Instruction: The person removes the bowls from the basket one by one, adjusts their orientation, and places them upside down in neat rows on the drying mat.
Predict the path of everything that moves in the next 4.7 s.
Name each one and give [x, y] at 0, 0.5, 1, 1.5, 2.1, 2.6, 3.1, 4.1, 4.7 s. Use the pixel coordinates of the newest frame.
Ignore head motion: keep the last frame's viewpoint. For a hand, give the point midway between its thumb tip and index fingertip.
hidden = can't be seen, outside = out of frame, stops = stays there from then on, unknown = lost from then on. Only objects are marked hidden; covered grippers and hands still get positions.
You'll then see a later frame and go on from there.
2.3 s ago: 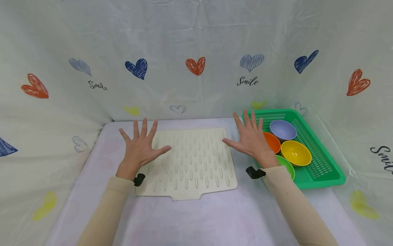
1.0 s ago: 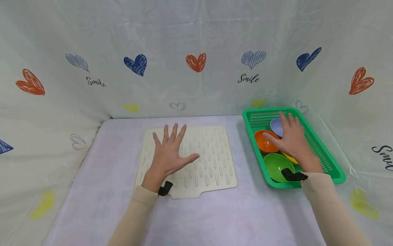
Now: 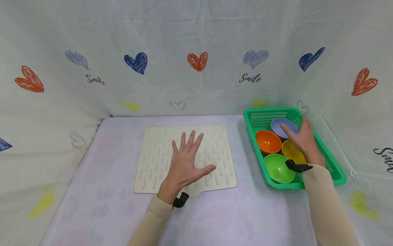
lavender plastic bowl: [284, 128] [284, 128] [279, 125] [278, 125] [281, 122] [283, 120] [277, 121] [248, 133] [226, 140]
left hand: [207, 150] [202, 151] [199, 151] [186, 152] [186, 152] [187, 149] [188, 143] [194, 132] [201, 134]
right hand: [295, 120] [290, 120] [283, 122] [282, 124] [283, 123] [285, 119] [277, 120] [244, 132] [222, 141]

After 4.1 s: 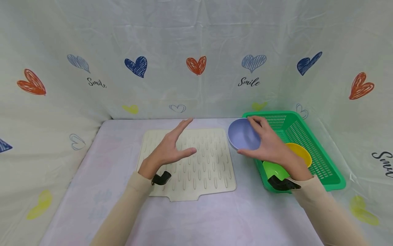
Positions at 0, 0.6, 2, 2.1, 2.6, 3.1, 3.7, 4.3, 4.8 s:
lavender plastic bowl: [244, 135] [222, 142] [205, 151] [204, 151] [203, 152] [202, 153] stops
left hand: [193, 134] [199, 136] [194, 149] [194, 149] [193, 150] [192, 151] [187, 150] [189, 151] [190, 153]
right hand: [242, 135] [220, 144] [202, 153] [201, 154] [199, 155] [198, 156] [193, 159] [197, 159] [199, 158]

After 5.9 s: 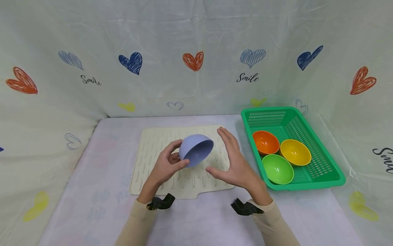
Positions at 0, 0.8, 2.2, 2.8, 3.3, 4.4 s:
lavender plastic bowl: [196, 150] [199, 152] [203, 159] [204, 158] [203, 158] [194, 158]
left hand: [186, 152] [191, 159] [196, 166] [195, 164] [191, 159] [188, 160]
right hand: [210, 150] [214, 145] [202, 156] [203, 156] [203, 157] [194, 159]

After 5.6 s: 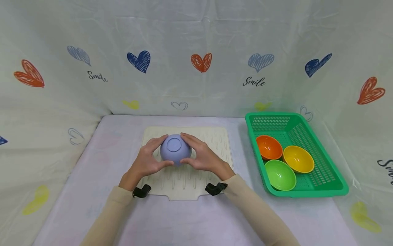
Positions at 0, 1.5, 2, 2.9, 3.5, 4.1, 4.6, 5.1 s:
lavender plastic bowl: [176, 149] [158, 141] stops
left hand: [168, 151] [148, 142] [145, 139] [145, 140] [145, 139] [152, 138] [170, 148] [184, 156]
right hand: [178, 150] [158, 140] [156, 138] [154, 140] [156, 140] [172, 140] [194, 145] [221, 156]

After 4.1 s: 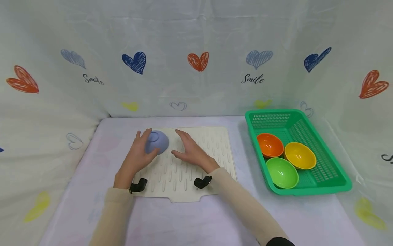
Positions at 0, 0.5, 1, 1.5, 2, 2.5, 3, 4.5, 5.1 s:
left hand: [151, 140] [169, 150] [183, 158] [174, 167] [168, 172] [168, 172] [176, 171] [185, 173] [189, 170]
right hand: [171, 141] [193, 146] [221, 156] [258, 163] [278, 154] [284, 142] [279, 134] [266, 143] [265, 144]

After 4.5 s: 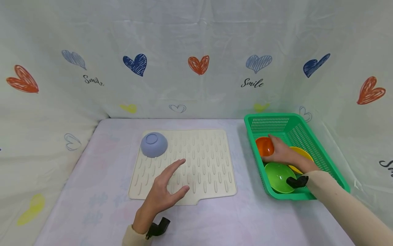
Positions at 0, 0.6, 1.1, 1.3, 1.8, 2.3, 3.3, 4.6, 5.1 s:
orange plastic bowl: [266, 147] [266, 146] [269, 141] [272, 139] [275, 135] [270, 135] [244, 145] [212, 159] [211, 161]
left hand: [184, 175] [188, 172] [195, 169] [198, 166] [202, 160] [200, 157] [207, 156] [206, 158] [205, 161]
right hand: [265, 147] [264, 147] [268, 142] [270, 139] [273, 134] [268, 134] [240, 146] [208, 161] [207, 163]

